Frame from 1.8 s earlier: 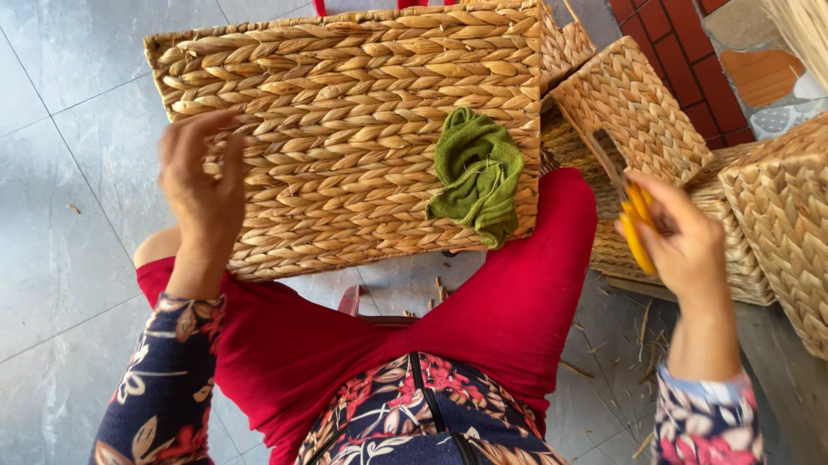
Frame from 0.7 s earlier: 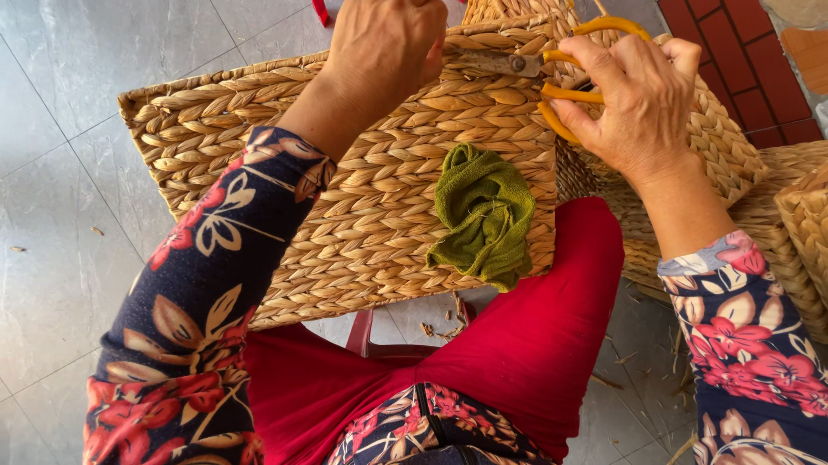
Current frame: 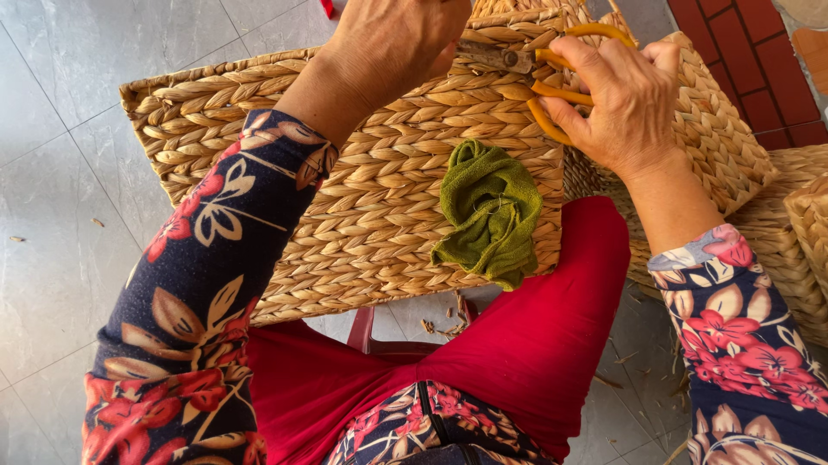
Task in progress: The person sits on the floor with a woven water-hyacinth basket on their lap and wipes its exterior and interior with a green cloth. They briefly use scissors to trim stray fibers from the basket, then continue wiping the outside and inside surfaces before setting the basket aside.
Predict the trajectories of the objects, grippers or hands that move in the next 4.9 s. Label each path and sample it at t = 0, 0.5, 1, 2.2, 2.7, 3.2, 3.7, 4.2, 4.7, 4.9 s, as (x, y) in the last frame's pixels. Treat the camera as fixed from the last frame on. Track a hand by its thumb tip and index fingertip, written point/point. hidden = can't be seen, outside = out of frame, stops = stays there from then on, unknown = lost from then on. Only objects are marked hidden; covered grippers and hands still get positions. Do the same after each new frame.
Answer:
large woven water-hyacinth basket: (369, 171) hidden hidden (342, 179) (336, 174) (385, 206) (394, 219) (386, 218) (383, 207) (381, 201)
yellow-handled scissors: (541, 67) (598, 104) (657, 247) outside outside outside outside outside stops
green cloth: (488, 213) (488, 213) (488, 213) (488, 213) (488, 213) (488, 213) (495, 204) (339, 232) (470, 211) (514, 196)
right hand: (549, 99)/(565, 58) (600, 115)/(612, 84) (674, 239)/(685, 220) (752, 459)/(772, 462) outside outside (487, 241)/(518, 177) (358, 268)/(339, 251) (487, 240)/(476, 216) (505, 219)/(505, 194)

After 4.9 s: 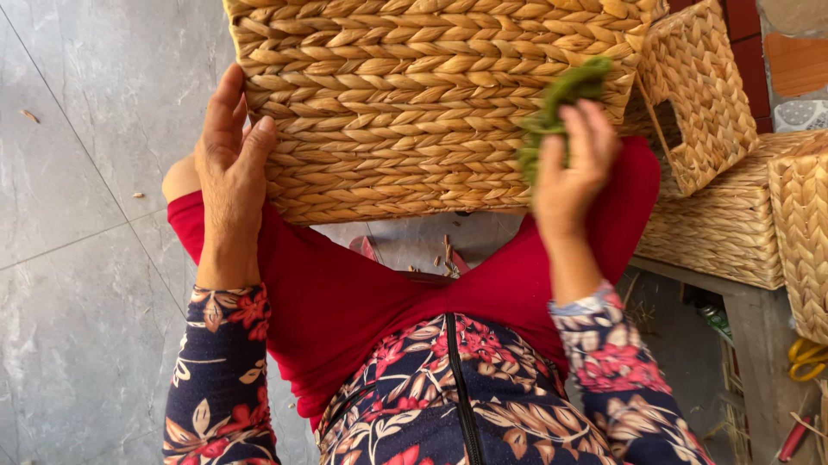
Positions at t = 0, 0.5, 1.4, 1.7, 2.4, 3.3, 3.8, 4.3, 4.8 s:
large woven water-hyacinth basket: (433, 101) (437, 72) (444, 59) (450, 60) (449, 58) (507, 107) (518, 107) stops
green cloth: (559, 114) (378, 67) (545, 10) outside (570, 41) (689, 157) (686, 151) stops
left hand: (269, 124)/(236, 68) (271, 126)/(242, 69) (270, 112)/(244, 58) (270, 113)/(246, 58) (276, 105)/(243, 51) (461, 298)/(463, 260) (472, 301)/(480, 277) (464, 300)/(476, 272) (464, 297)/(473, 269)
right hand: (549, 134)/(555, 108) (414, 96)/(400, 73) (566, 23)/outside (576, 27)/outside (584, 38)/outside (731, 133)/(725, 77) (735, 121)/(719, 78) stops

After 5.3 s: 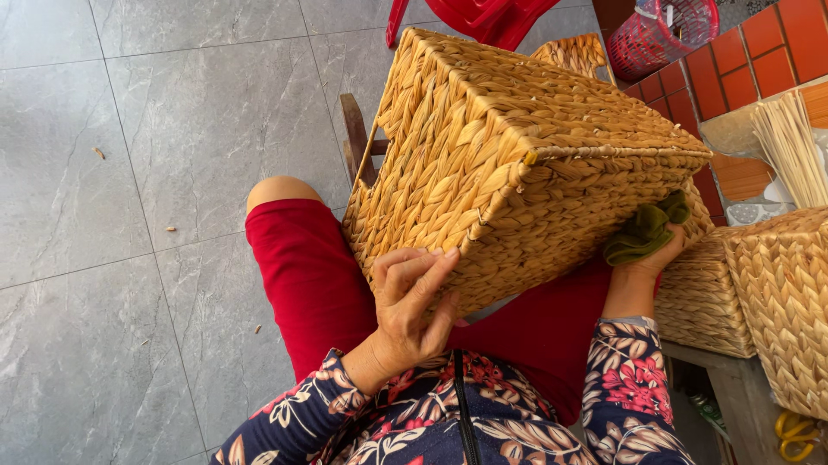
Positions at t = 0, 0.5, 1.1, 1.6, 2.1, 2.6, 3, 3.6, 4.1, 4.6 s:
large woven water-hyacinth basket: (511, 174) (521, 179) (528, 186) (537, 190) (550, 192) (546, 189) stops
green cloth: (646, 229) (657, 237) (657, 240) (651, 242) (647, 217) (561, 168) (437, 195) (585, 219) (401, 232) (573, 241)
left hand: (450, 293)/(452, 252) (440, 286)/(441, 248) (420, 253)/(418, 221) (478, 176)/(473, 104) (405, 148)/(411, 102) (377, 128)/(384, 84) (377, 123)/(385, 80) (395, 184)/(393, 131) (390, 191)/(382, 129) (393, 195)/(376, 133)
right hand: (677, 211)/(668, 177) (690, 223)/(682, 185) (691, 229)/(683, 191) (683, 234)/(680, 200) (647, 222)/(674, 199) (550, 203)/(544, 182) (461, 241)/(445, 220) (581, 231)/(601, 207) (422, 275)/(416, 250) (563, 252)/(590, 233)

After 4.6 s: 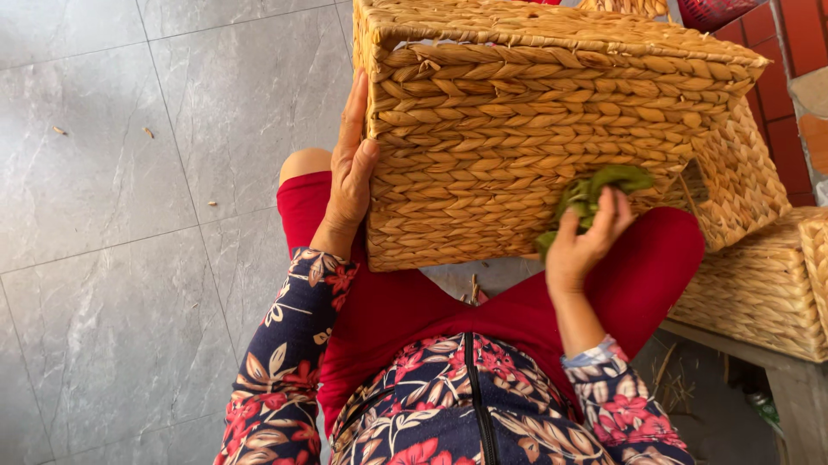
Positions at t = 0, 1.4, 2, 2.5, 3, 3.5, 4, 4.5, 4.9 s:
large woven water-hyacinth basket: (537, 129) (492, 148) (488, 149) (495, 141) (488, 167) (465, 173) (479, 156) (469, 124) (475, 117)
green cloth: (590, 198) (555, 159) (640, 212) (649, 232) hidden hidden hidden hidden (766, 181)
left hand: (375, 140)/(362, 77) (343, 144)/(340, 98) (318, 83)/(328, 76) (299, 68)/(312, 67) (277, 79)/(289, 72) (266, 84)/(276, 81) (244, 79)/(253, 82) (291, 121)/(290, 113) (289, 146)/(291, 134)
right hand: (579, 210)/(609, 188) (560, 183)/(577, 160) (686, 170)/(680, 155) (714, 196)/(709, 165) (671, 155)/(675, 136) (663, 144)/(666, 128) (671, 139)/(667, 127) (688, 133)/(678, 124) outside/(821, 148)

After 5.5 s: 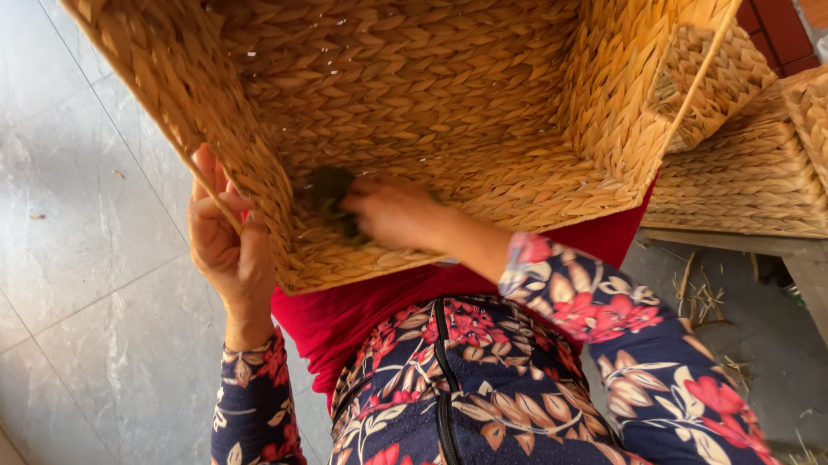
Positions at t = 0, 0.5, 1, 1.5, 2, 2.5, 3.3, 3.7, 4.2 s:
large woven water-hyacinth basket: (414, 123) (419, 125) (422, 121) (440, 126) (439, 126) (435, 129) (444, 122) (436, 118) (451, 107)
green cloth: (333, 200) (491, 156) (359, 191) (438, 171) (451, 170) (353, 214) (418, 169) (432, 169) (430, 165)
left hand: (251, 210)/(243, 204) (257, 210)/(253, 200) (258, 207)/(252, 201) (260, 211)/(261, 201) (257, 215)/(256, 199) (256, 214)/(254, 205) (267, 208)/(267, 200) (267, 207)/(265, 199) (272, 201)/(269, 190)
right hand: (368, 224)/(351, 205) (495, 177)/(492, 160) (400, 208)/(377, 190) (439, 196)/(444, 184) (482, 188)/(474, 175) (357, 261)/(351, 246) (415, 204)/(411, 198) (471, 185)/(452, 173) (422, 201)/(428, 201)

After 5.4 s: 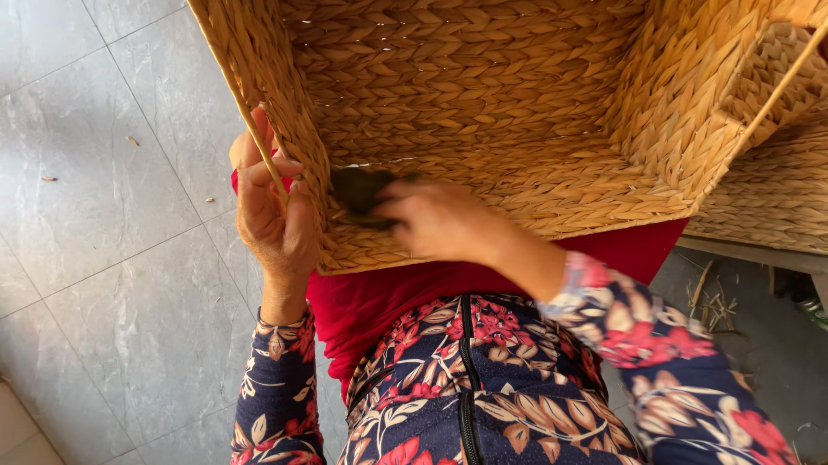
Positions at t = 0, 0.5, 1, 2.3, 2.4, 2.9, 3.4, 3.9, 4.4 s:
large woven water-hyacinth basket: (492, 110) (499, 113) (492, 116) (499, 100) (504, 79) (523, 66) (536, 58) stops
green cloth: (362, 195) (538, 148) (421, 167) (522, 164) (462, 162) (461, 157) (449, 156) (517, 148) (399, 175)
left hand: (296, 183)/(299, 172) (304, 177)/(307, 172) (300, 181)/(301, 171) (304, 178)/(306, 166) (307, 171)/(310, 156) (314, 157)/(314, 142) (313, 141)/(314, 131) (312, 153)/(311, 140) (307, 152)/(308, 136)
right hand: (406, 231)/(387, 212) (530, 191)/(535, 183) (460, 196)/(445, 175) (530, 181)/(531, 166) (474, 184)/(469, 169) (496, 171)/(484, 151) (470, 169)/(461, 152) (544, 159)/(538, 137) (436, 190)/(424, 172)

